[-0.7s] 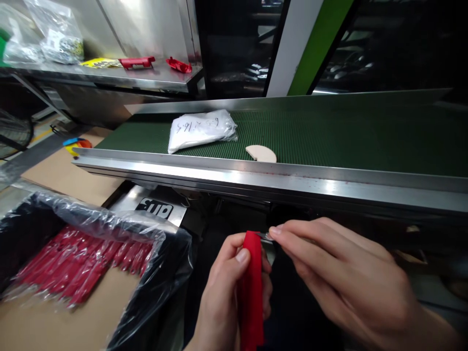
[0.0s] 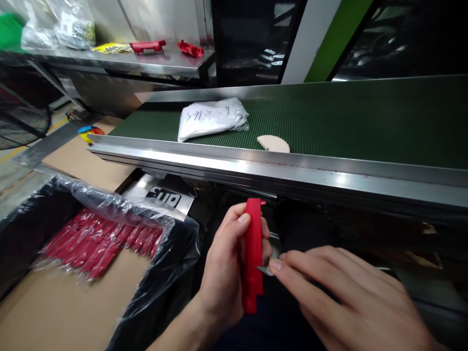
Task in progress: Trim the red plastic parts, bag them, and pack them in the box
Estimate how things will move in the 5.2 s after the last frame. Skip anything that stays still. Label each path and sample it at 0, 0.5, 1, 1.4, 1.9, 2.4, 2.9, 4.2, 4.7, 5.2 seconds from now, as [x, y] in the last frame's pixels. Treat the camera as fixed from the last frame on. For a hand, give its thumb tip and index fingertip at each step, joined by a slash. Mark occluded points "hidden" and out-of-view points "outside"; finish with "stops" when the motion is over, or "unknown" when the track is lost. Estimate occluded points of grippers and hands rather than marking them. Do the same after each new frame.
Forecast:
red plastic part: [253, 255] [247, 237] [255, 272] [258, 273] [260, 272] [256, 275] [257, 282] [249, 286] [278, 177] [295, 114]
slim metal trimming knife: [318, 271] [321, 291] [336, 235] [345, 237] [347, 234] [342, 243] [344, 243] [381, 227] outside outside
left hand: [248, 213]/[258, 217] [241, 201]/[248, 205] [282, 247]/[266, 237] [285, 249]/[270, 238] [287, 252]/[277, 243] [270, 255]/[284, 250] [266, 251]/[290, 255] [254, 238]/[287, 278] unknown
right hand: [303, 282]/[272, 271] [321, 290]/[284, 276] [318, 244]/[285, 227] [326, 249]/[291, 231] [326, 240]/[297, 223] [330, 255]/[300, 239] [331, 250]/[308, 233] [347, 240]/[354, 222] outside outside

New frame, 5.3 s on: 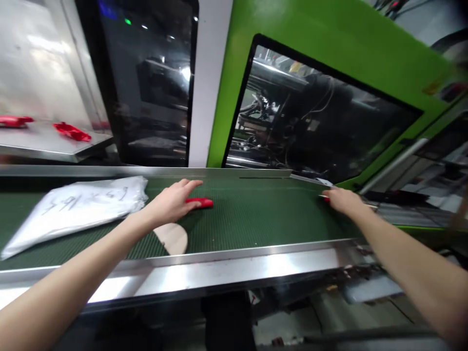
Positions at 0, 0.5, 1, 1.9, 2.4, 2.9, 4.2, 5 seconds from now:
red plastic part: [196, 203] [194, 213] stops
red plastic part: [317, 193] [295, 183] outside outside outside outside outside hidden
slim metal trimming knife: [347, 202] [346, 189] outside outside hidden outside outside outside
left hand: [199, 202]/[201, 185] [149, 327]/[153, 308] unknown
right hand: [316, 196]/[318, 194] [312, 181]/[316, 179] outside outside unknown

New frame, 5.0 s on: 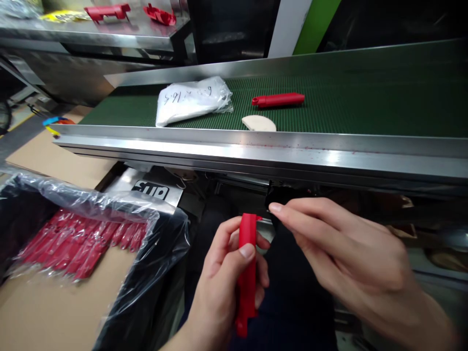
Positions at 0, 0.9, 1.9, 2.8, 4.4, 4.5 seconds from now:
red plastic part: [246, 274] [246, 276] [245, 271] [233, 251] [251, 294] [248, 297]
slim metal trimming knife: [311, 220] [306, 229] [303, 237] [304, 237] [345, 231] [340, 241]
left hand: [253, 240]/[254, 228] [251, 242]/[253, 229] [240, 228]/[254, 225] [247, 215]/[245, 205] [247, 257]/[289, 254] [248, 253]/[285, 269]
right hand: [299, 232]/[272, 214] [291, 241]/[270, 220] [291, 251]/[265, 233] [303, 246]/[277, 228] [321, 237]/[292, 223] [322, 252]/[288, 239]

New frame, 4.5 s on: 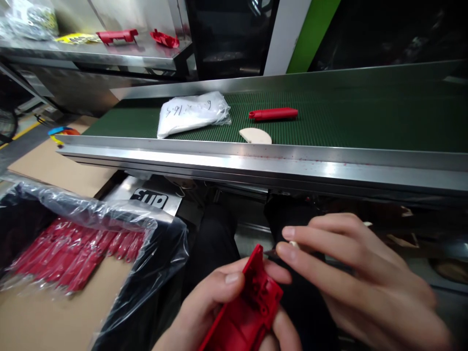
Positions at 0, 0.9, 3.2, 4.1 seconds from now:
red plastic part: [243, 310] [226, 291] hidden hidden
slim metal trimming knife: [322, 254] [331, 239] [314, 125] [314, 125]
small clear plastic bag: hidden hidden [186, 108] [232, 232]
left hand: [244, 264]/[280, 281] [227, 234]/[260, 234] unknown
right hand: [315, 264]/[281, 251] [321, 255]/[293, 239] [177, 124]/[178, 134] unknown

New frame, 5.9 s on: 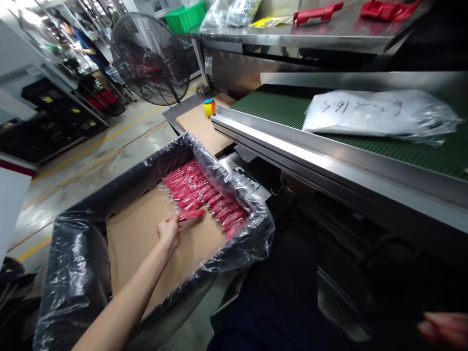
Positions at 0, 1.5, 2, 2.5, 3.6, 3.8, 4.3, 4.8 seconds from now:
red plastic part: hidden [412, 158] [354, 198] [315, 225] [454, 350] [463, 350] outside [439, 320]
small clear plastic bag: hidden hidden hidden [458, 90] [461, 326] [424, 324] [434, 320] [406, 313]
left hand: [179, 211]/[179, 214] [353, 209]/[431, 159] unknown

